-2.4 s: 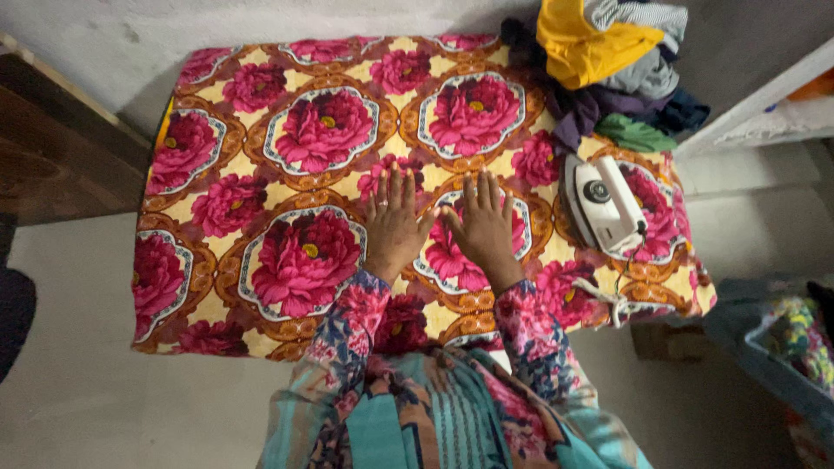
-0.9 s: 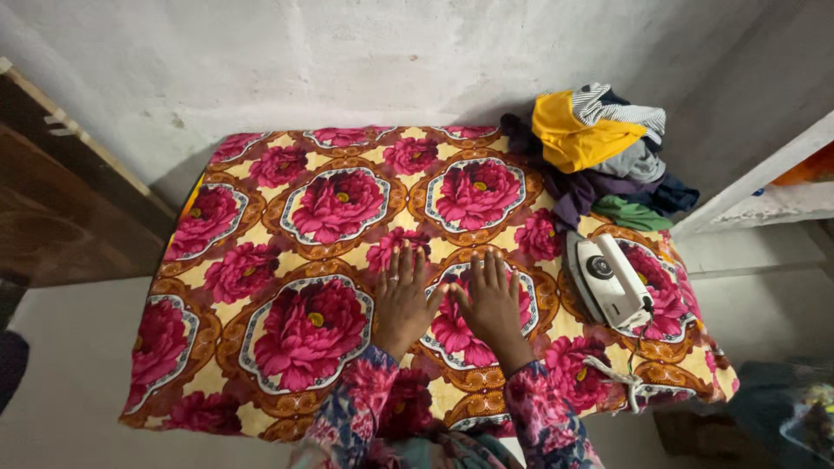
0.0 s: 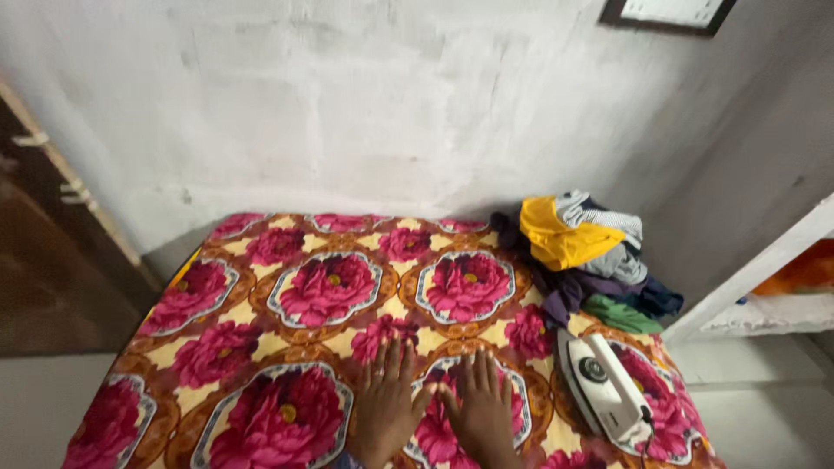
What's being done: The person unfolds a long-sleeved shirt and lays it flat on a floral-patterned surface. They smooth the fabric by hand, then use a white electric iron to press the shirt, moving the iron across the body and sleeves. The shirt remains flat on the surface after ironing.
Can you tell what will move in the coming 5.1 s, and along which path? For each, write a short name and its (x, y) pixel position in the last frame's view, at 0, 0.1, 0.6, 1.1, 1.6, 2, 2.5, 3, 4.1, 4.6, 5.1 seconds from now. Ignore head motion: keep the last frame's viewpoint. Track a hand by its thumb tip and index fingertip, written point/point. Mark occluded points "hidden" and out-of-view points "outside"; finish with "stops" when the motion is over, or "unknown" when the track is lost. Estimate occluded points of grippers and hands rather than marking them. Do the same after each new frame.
left hand: (434, 383)/(406, 340) (436, 383)/(409, 340) (437, 404)/(409, 360) (436, 398)/(409, 353) (428, 402)/(405, 356) (427, 410)/(402, 364) (439, 429)/(415, 382) (461, 416)/(434, 379) (544, 323)/(538, 318) (544, 301)/(542, 302) (508, 249)/(517, 241)
right hand: (440, 385)/(470, 350) (445, 386)/(473, 351) (443, 405)/(471, 368) (442, 400)/(469, 364) (438, 401)/(470, 367) (434, 410)/(467, 376) (452, 427)/(481, 392) (467, 412)/(488, 379) (559, 313)/(555, 303) (550, 304)/(549, 294) (542, 295)/(580, 264)

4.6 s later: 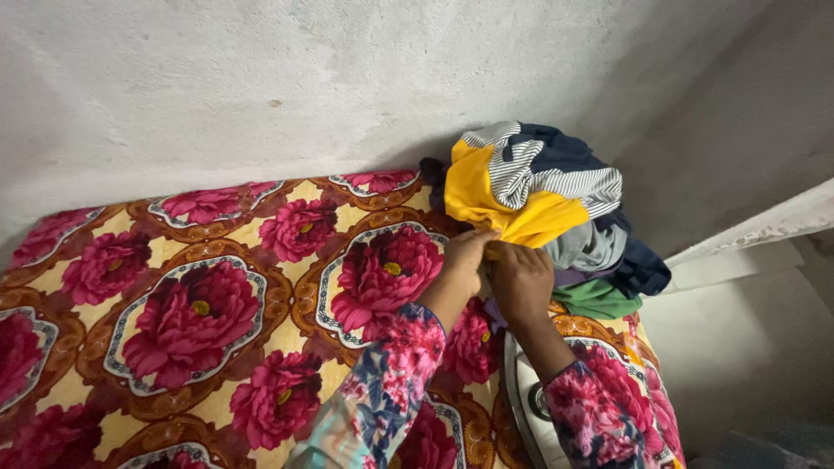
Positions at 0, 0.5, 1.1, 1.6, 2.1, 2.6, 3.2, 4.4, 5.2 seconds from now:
yellow, striped and navy long-sleeved shirt: (528, 186) (509, 209) outside outside outside outside outside hidden outside
left hand: (495, 233)/(493, 231) (425, 199)/(440, 181) (183, 335)/(229, 264) outside (193, 441)/(199, 385) (243, 401)/(243, 363) (227, 378)/(226, 358) (113, 390)/(123, 367) (180, 420)/(192, 387)
right hand: (495, 262)/(494, 249) (482, 254)/(537, 210) (348, 406)/(334, 355) (323, 394)/(289, 360) (363, 373)/(368, 331) (409, 387)/(407, 367) (428, 328)/(439, 318) outside/(413, 453) (480, 362)/(476, 353)

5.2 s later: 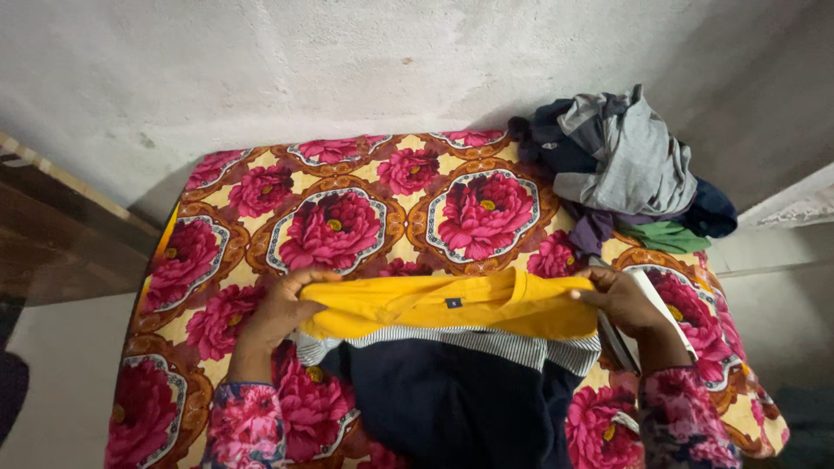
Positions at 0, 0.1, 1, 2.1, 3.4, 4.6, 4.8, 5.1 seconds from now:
yellow, striped and navy long-sleeved shirt: (450, 365) (453, 371) (438, 330) (431, 330) (450, 295) (437, 315) (431, 308) (426, 294)
left hand: (326, 310)/(336, 285) (335, 328)/(342, 309) (354, 221)/(352, 225) (384, 218)/(377, 210) (337, 186)/(326, 173) (262, 298)/(264, 311) (255, 286)/(241, 279) (338, 203)/(333, 200)
right hand: (572, 296)/(567, 290) (571, 308)/(565, 306) (518, 217)/(523, 219) (483, 216)/(483, 212) (557, 190)/(569, 180) (534, 417)/(540, 411) (538, 410)/(543, 400) (518, 220)/(524, 215)

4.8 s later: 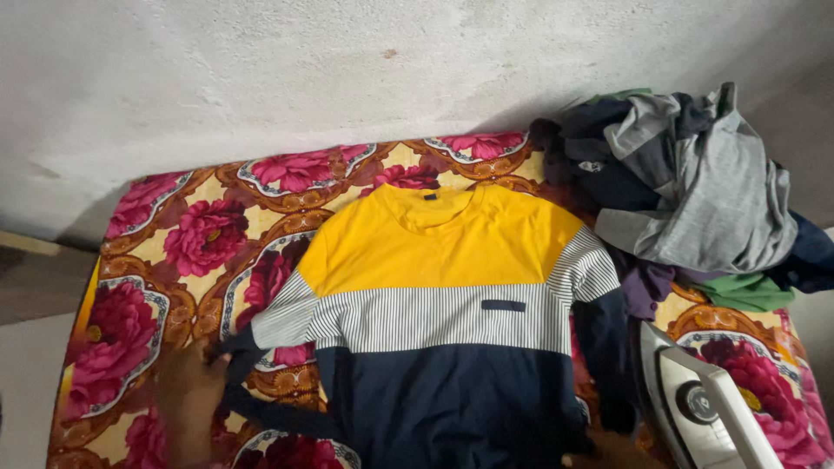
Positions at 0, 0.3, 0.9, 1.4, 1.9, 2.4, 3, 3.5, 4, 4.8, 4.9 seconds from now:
yellow, striped and navy long-sleeved shirt: (440, 339) (434, 328) (431, 287) (428, 300) (435, 312) (434, 310) (434, 300) (433, 292) (426, 278) (423, 253) (424, 252)
left hand: (226, 350)/(208, 342) (317, 230)/(311, 224) (295, 174)/(286, 166) (317, 248)/(306, 244) (343, 365)/(336, 373) (372, 409)/(370, 384) (345, 445)/(333, 405) (362, 198)/(358, 192) (357, 165)/(347, 154) (352, 141)/(344, 119) (344, 143)/(341, 127)
right hand: (568, 458)/(570, 436) (546, 238)/(552, 229) (540, 150)/(545, 141) (538, 245)/(558, 233) (537, 416)/(540, 398) (536, 467)/(530, 437) (579, 448)/(576, 431) (484, 195)/(486, 188) (462, 154)/(470, 141) (464, 135)/(466, 114) (475, 137)/(473, 120)

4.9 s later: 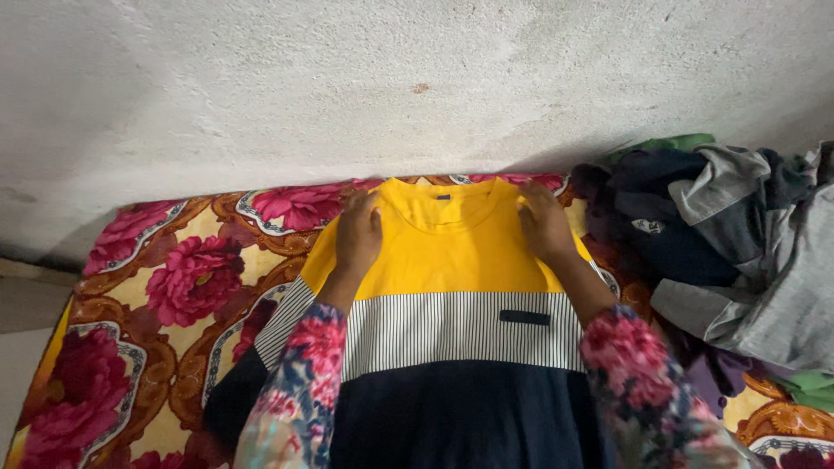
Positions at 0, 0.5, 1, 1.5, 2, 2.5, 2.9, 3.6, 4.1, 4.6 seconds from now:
yellow, striped and navy long-sleeved shirt: (459, 336) (456, 345) (445, 346) (451, 357) (446, 367) (455, 376) (459, 393) (463, 381) (463, 400) (453, 427)
left hand: (377, 211)/(375, 194) (305, 303)/(288, 306) (272, 228)/(256, 222) (278, 336)/(240, 341) (200, 347)/(186, 349) (309, 357)/(304, 346) outside outside outside outside
right hand: (523, 211)/(522, 192) (613, 315)/(626, 320) (651, 257)/(660, 248) (581, 329)/(611, 307) (505, 396)/(536, 352) (505, 410)/(535, 365) outside outside outside outside

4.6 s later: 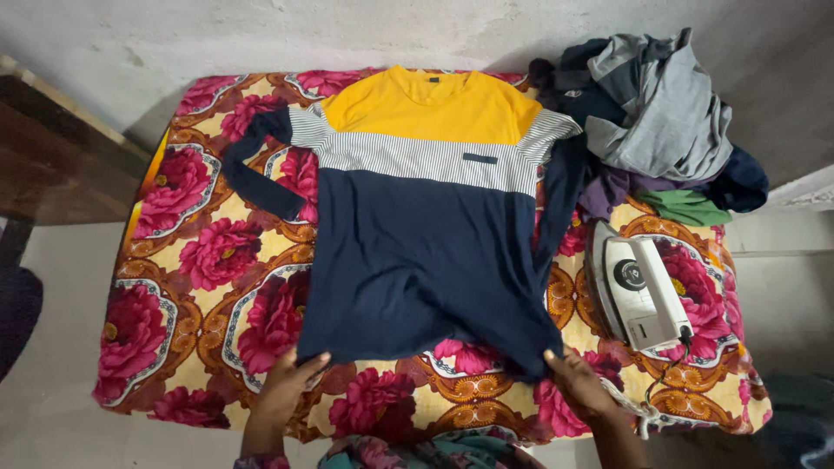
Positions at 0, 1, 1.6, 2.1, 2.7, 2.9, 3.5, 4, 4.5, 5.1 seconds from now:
yellow, striped and navy long-sleeved shirt: (424, 219) (431, 240) (425, 242) (419, 231) (428, 242) (426, 242) (422, 240) (438, 226) (448, 226) (434, 220)
left hand: (324, 357)/(321, 339) (299, 392)/(298, 393) (443, 287)/(435, 280) (460, 273)/(457, 271) (461, 276)/(463, 278) (504, 305)/(502, 300) (536, 304)/(538, 296) (602, 296)/(599, 290) (586, 230)/(586, 235) (569, 207)/(570, 213)
right hand: (548, 351)/(533, 342) (553, 404)/(569, 413) (547, 261)/(562, 268) (550, 241)/(553, 230) (552, 304)/(548, 292) (535, 319)/(552, 286) (562, 305)/(568, 290) (670, 289)/(661, 265) (718, 277)/(717, 259) (745, 295)/(749, 285)

